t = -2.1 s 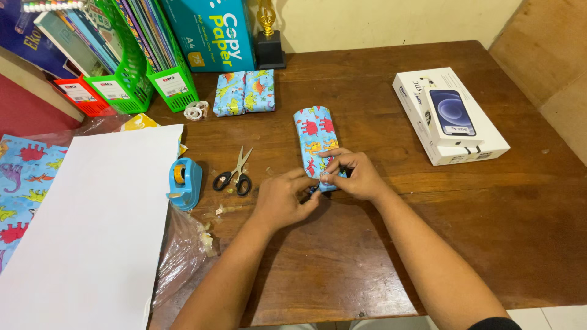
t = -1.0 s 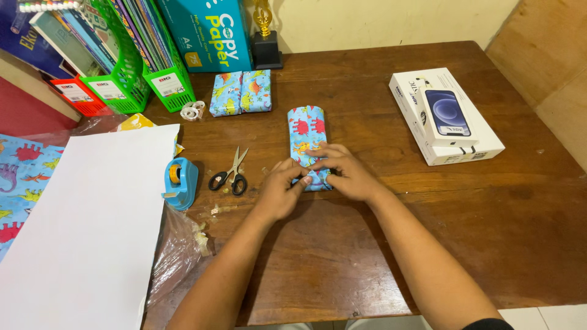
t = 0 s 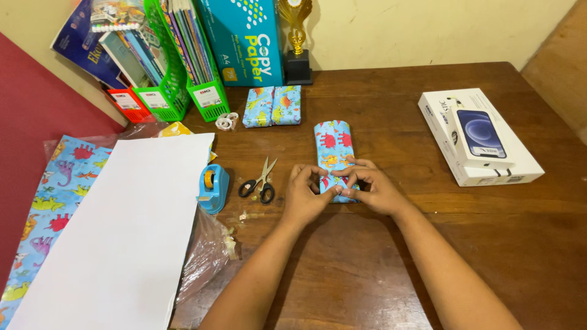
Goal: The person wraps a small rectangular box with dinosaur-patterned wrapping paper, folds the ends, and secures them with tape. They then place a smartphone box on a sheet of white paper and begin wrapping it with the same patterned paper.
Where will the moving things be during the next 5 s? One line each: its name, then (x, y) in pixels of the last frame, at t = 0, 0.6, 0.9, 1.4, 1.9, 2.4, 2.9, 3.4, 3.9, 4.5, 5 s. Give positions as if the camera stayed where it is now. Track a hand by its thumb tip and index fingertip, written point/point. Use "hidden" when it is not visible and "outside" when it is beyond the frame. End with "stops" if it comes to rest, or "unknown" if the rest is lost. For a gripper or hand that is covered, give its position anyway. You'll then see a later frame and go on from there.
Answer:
long box wrapped in dinosaur paper: (336, 160) (337, 156) (331, 145) (323, 148) (330, 142) (326, 134) (339, 131) (332, 134) (334, 136) (335, 136) (339, 139)
left hand: (339, 188)/(323, 176) (335, 185)/(319, 166) (333, 183)/(329, 176) (328, 178)/(326, 175) (330, 171)/(320, 160) (333, 166)/(309, 135) (329, 181)/(330, 159) (332, 177)/(313, 143) (334, 178)/(316, 144) (333, 179)/(317, 146) (330, 185)/(311, 150)
right hand: (343, 195)/(351, 193) (338, 189)/(347, 155) (337, 187)/(334, 172) (337, 180)/(338, 179) (340, 171)/(340, 167) (341, 169)/(340, 163) (337, 177)/(341, 150) (338, 174)/(341, 150) (338, 173)/(338, 154) (337, 172)/(338, 154) (351, 165)/(350, 157)

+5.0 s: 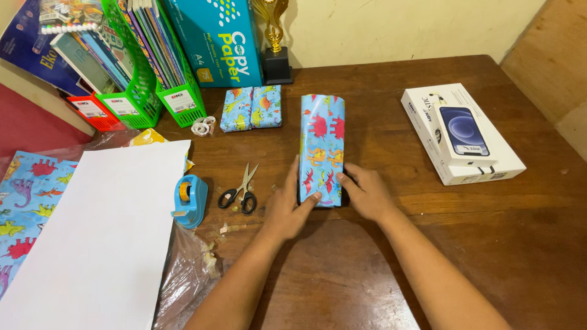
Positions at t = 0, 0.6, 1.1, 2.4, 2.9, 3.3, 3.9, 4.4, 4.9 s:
long box wrapped in dinosaur paper: (322, 150) (323, 171) (318, 169) (318, 175) stops
strip of clear tape: hidden hidden hidden (172, 228) (173, 227) (174, 233) (172, 236) (176, 235) (191, 231)
left hand: (315, 198)/(293, 161) (316, 200)/(300, 199) (260, 194)/(250, 190) (173, 235)/(179, 241) (172, 234)/(176, 241) (173, 243)/(175, 251) (177, 248)/(179, 257) (182, 254)/(175, 250) (176, 255)/(163, 238)
right hand: (337, 176)/(335, 166) (322, 204)/(315, 188) (307, 209)/(292, 194) (173, 228)/(166, 214) (177, 228)/(167, 211) (172, 229)/(167, 209) (176, 231)/(172, 216) (186, 230)/(176, 210) (201, 227)/(195, 207)

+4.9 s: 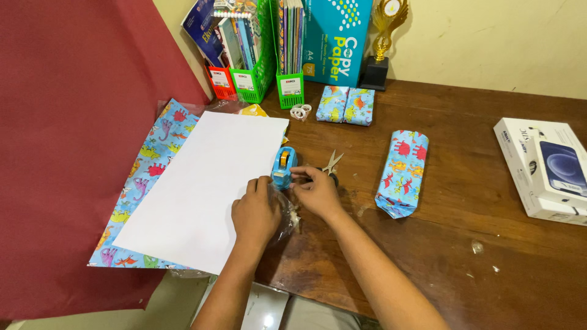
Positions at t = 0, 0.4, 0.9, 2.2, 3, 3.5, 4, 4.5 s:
strip of clear tape: (286, 185) (302, 187) (377, 198) (383, 213) (386, 201) (401, 193) (400, 190) (400, 188)
left hand: (274, 199)/(268, 183) (302, 190)/(291, 186) (379, 200)/(371, 199) (379, 207)/(380, 203) (384, 208)/(383, 204) (397, 198)/(397, 192) (396, 189)/(395, 186) (396, 188)/(392, 186)
right hand: (292, 185)/(291, 169) (313, 192)/(302, 172) (381, 197)/(375, 193) (388, 224)/(389, 222) (403, 210)/(406, 193) (402, 204)/(413, 197) (404, 203)/(405, 196) (398, 204)/(406, 196)

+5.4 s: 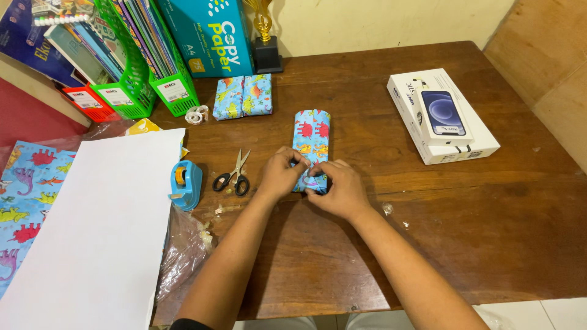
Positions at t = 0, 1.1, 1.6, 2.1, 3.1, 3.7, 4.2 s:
long box wrapped in dinosaur paper: (311, 150) (310, 149) (319, 150) (335, 176) (314, 168) (308, 165) (308, 168)
left hand: (306, 164)/(304, 164) (306, 156)/(291, 147) (312, 166)/(299, 156) (297, 198)/(316, 160) (310, 181)/(297, 156) (212, 172)/(197, 148) (165, 189)/(162, 192)
right hand: (310, 191)/(315, 175) (308, 188)/(313, 179) (336, 169)/(338, 157) (358, 162)/(365, 150) (324, 190)/(323, 171) (278, 196)/(280, 191) (176, 213)/(165, 177)

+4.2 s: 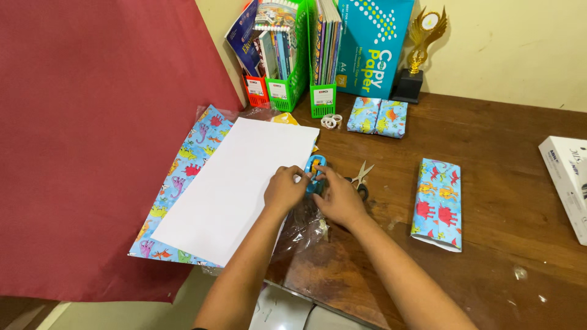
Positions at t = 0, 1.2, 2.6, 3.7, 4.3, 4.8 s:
strip of clear tape: hidden (301, 193) (420, 219) (429, 202) (430, 173) (416, 183)
left hand: (310, 176)/(304, 178) (300, 205)/(296, 212) (415, 231)/(413, 226) (414, 191)/(413, 190) (421, 212)/(433, 179) (425, 223)/(417, 182)
right hand: (315, 198)/(318, 167) (306, 187)/(306, 174) (432, 203)/(434, 181) (451, 214)/(463, 189) (445, 239)/(446, 232) (445, 231)/(436, 214)

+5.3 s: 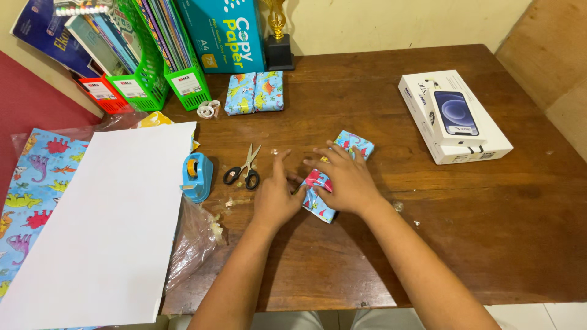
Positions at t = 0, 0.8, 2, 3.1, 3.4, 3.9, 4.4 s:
long box wrapped in dinosaur paper: (336, 174) (338, 173) (346, 182) stops
left hand: (307, 188)/(286, 148) (304, 182)/(285, 152) (303, 186)/(285, 161) (322, 199)/(294, 161) (316, 200)/(293, 159) (304, 185)/(293, 163) (309, 189)/(305, 170)
right hand: (316, 189)/(307, 162) (311, 185)/(312, 173) (314, 182)/(315, 174) (312, 185)/(313, 175) (313, 185)/(314, 175) (313, 188)/(315, 175) (318, 193)/(316, 171)

